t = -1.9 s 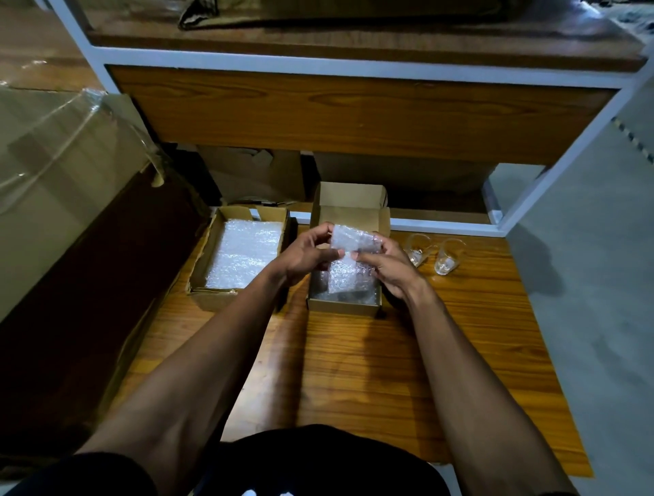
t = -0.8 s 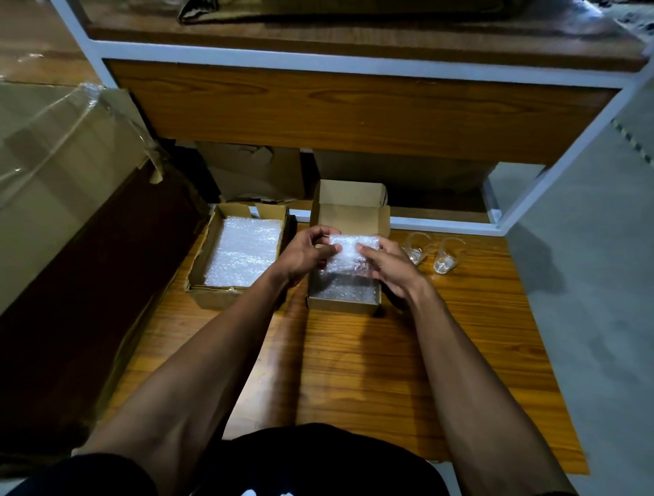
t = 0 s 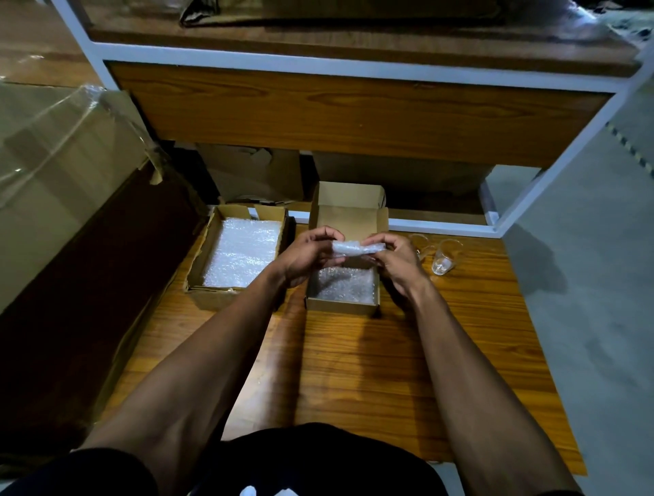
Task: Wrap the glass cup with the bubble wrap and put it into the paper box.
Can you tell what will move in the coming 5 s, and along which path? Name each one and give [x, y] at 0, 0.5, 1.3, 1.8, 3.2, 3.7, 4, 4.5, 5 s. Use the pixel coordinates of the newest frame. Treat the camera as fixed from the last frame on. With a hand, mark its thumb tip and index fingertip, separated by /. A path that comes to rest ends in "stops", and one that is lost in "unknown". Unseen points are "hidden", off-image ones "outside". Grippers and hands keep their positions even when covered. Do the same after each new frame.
bubble wrap sheet: [356, 248] [354, 249] [401, 241] [416, 232] [415, 254] stops
small clear glass cup: [418, 246] [418, 246] [418, 246] [429, 252] [417, 260] [415, 263] [414, 264] [412, 264] [409, 258]
left hand: [337, 249]/[344, 243] [343, 252]/[340, 234] [392, 241]/[384, 225] [411, 226]/[408, 210] [407, 276]/[416, 250] [399, 287]/[412, 251] [402, 283]/[410, 252] [404, 277]/[407, 253] [292, 244]/[290, 232]
right hand: [366, 255]/[362, 247] [373, 251]/[366, 241] [413, 249]/[419, 238] [430, 246]/[432, 235] [408, 267]/[415, 241] [412, 268]/[419, 250] [411, 273]/[418, 253] [412, 270]/[418, 258] [323, 263]/[331, 263]

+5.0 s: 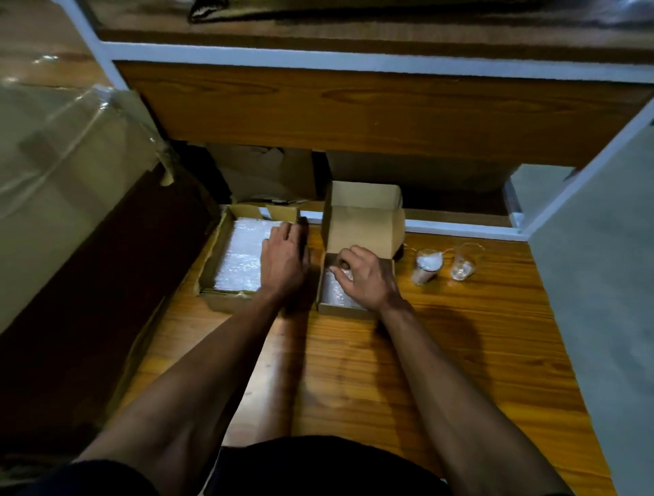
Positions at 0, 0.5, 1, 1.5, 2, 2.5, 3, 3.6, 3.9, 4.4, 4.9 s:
bubble wrap sheet: [243, 254] [265, 248] [268, 251] [258, 263] [307, 213] [323, 226] [327, 241] [336, 241] [337, 242] [352, 247] [348, 235]
left hand: [304, 247]/[301, 234] [265, 270]/[260, 257] [253, 249]/[251, 251] [256, 241]/[263, 246] [248, 193]/[280, 210] [298, 219]/[298, 219] [308, 232]/[309, 223] [299, 231]/[312, 231] [308, 228]/[312, 223] [325, 216]/[324, 214] [342, 230]/[326, 222]
right hand: [335, 267]/[343, 268] [273, 263]/[277, 250] [287, 258]/[280, 232] [281, 255]/[259, 243] [313, 206]/[323, 207] [333, 227]/[353, 210] [347, 235]/[346, 218] [369, 228]/[359, 226] [377, 219]/[365, 216] [349, 235]/[350, 229] [360, 226]/[366, 221]

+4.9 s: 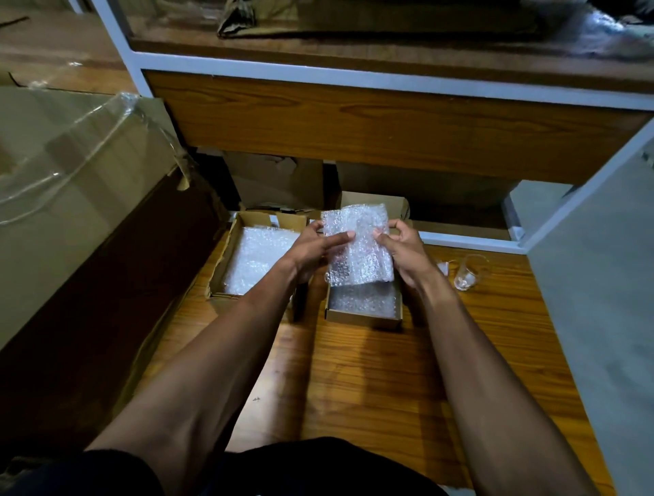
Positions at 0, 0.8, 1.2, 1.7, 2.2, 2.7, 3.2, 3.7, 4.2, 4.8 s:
bubble wrap sheet: [358, 243] [357, 256] [359, 259] [360, 258] [361, 265] [362, 256] [366, 259] [368, 256] [367, 250] [380, 251]
left hand: [355, 237]/[338, 230] [340, 249]/[344, 239] [326, 254]/[343, 248] [334, 250]/[346, 250] [354, 253]/[354, 245] [355, 250]/[351, 246] [353, 254]/[357, 246] [360, 249]/[359, 234] [357, 251]/[357, 234] [364, 261]/[374, 242]
right hand: [372, 235]/[377, 229] [379, 245]/[377, 237] [384, 252]/[382, 246] [385, 244]/[378, 248] [377, 256]/[367, 238] [359, 257]/[374, 239] [371, 256]/[370, 246] [380, 250]/[373, 239] [367, 255]/[371, 237] [386, 261]/[383, 247]

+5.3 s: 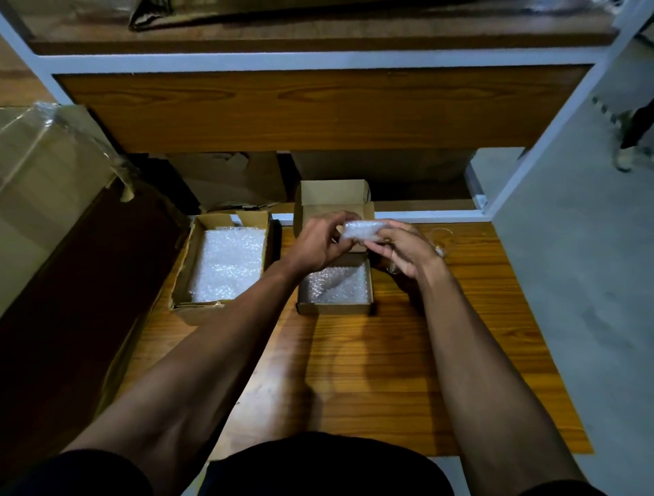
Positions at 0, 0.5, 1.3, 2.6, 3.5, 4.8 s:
bubble wrap sheet: [404, 249] [404, 249] [404, 249] hidden hidden [338, 266]
bubble wrap sheet: [363, 231] [387, 226] [443, 230] [440, 249] [441, 248] [386, 271]
small clear glass cup: [393, 266] [393, 266] [393, 266] hidden [421, 251] [344, 268]
small clear glass cup: [437, 243] [439, 246] [442, 249] [440, 255] [441, 253] [386, 277]
left hand: [356, 238]/[357, 218] [380, 231]/[378, 218] [437, 228]/[440, 215] [424, 256]/[437, 241] [415, 255]/[431, 228] [353, 279]/[334, 254]
right hand: [375, 234]/[368, 226] [390, 232]/[388, 219] [431, 252]/[461, 223] [434, 258]/[444, 246] [429, 261]/[451, 238] [379, 265]/[396, 248]

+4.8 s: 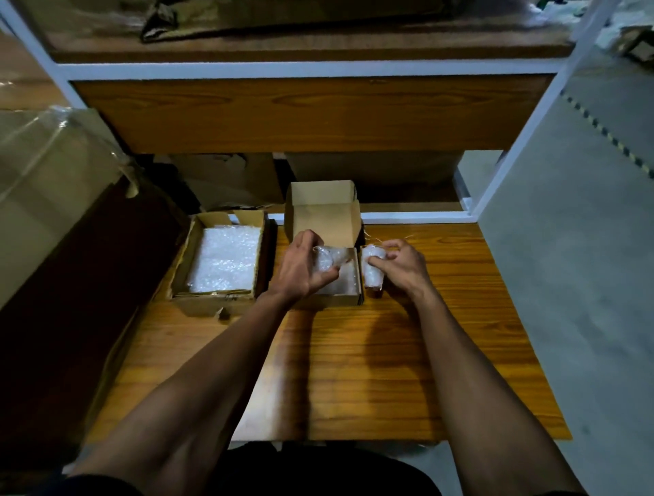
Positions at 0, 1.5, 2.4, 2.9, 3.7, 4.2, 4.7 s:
bubble wrap sheet: [327, 258] [312, 276] [309, 276] stops
bubble wrap sheet: [373, 264] [332, 273] stops
bubble wrap sheet: [225, 259] [225, 259] [225, 259] [225, 259] [228, 255] [223, 245] [246, 243]
small clear glass cup: [331, 258] [311, 278] stops
small clear glass cup: [373, 269] [334, 276] stops
left hand: [340, 269]/[323, 246] [319, 280]/[306, 263] [240, 260]/[232, 249] [234, 267]/[229, 257] [220, 252]/[220, 251] [193, 224]/[208, 241] [228, 228]/[229, 229]
right hand: [366, 258]/[383, 243] [334, 270]/[334, 247] [266, 248]/[265, 240] [245, 262]/[253, 256] [220, 234]/[224, 244] [249, 225]/[241, 226] [257, 231]/[262, 225]

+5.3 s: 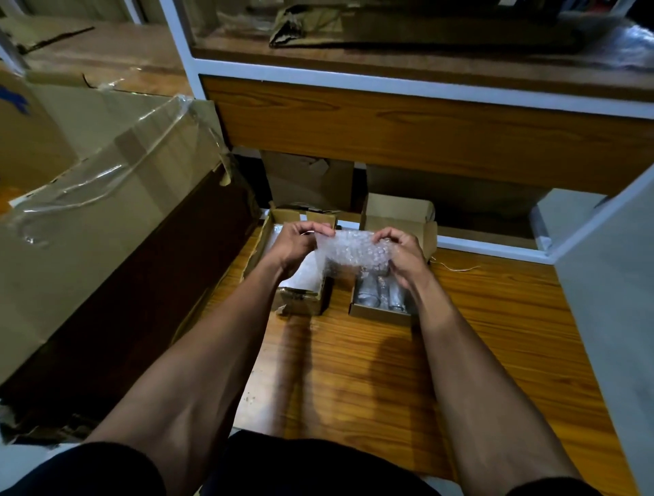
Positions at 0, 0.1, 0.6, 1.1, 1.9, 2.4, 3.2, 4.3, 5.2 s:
bubble wrap sheet: [354, 253] [356, 252] [364, 257] [363, 256] [380, 247] [376, 242] [376, 253] [389, 253] [392, 255]
left hand: [324, 243]/[332, 238] [323, 243]/[332, 239] [342, 244]/[336, 229] [343, 232]/[336, 224] [364, 236]/[361, 234] [364, 236]/[365, 237] [352, 249]/[370, 246] [381, 255]/[380, 243] [371, 242]/[382, 250]
right hand: [374, 245]/[371, 242] [378, 246]/[375, 243] [389, 249]/[377, 243] [381, 252]/[382, 242] [385, 244]/[387, 234] [385, 235]/[389, 230] [402, 246]/[395, 245] [405, 261]/[406, 245] [412, 257]/[412, 246]

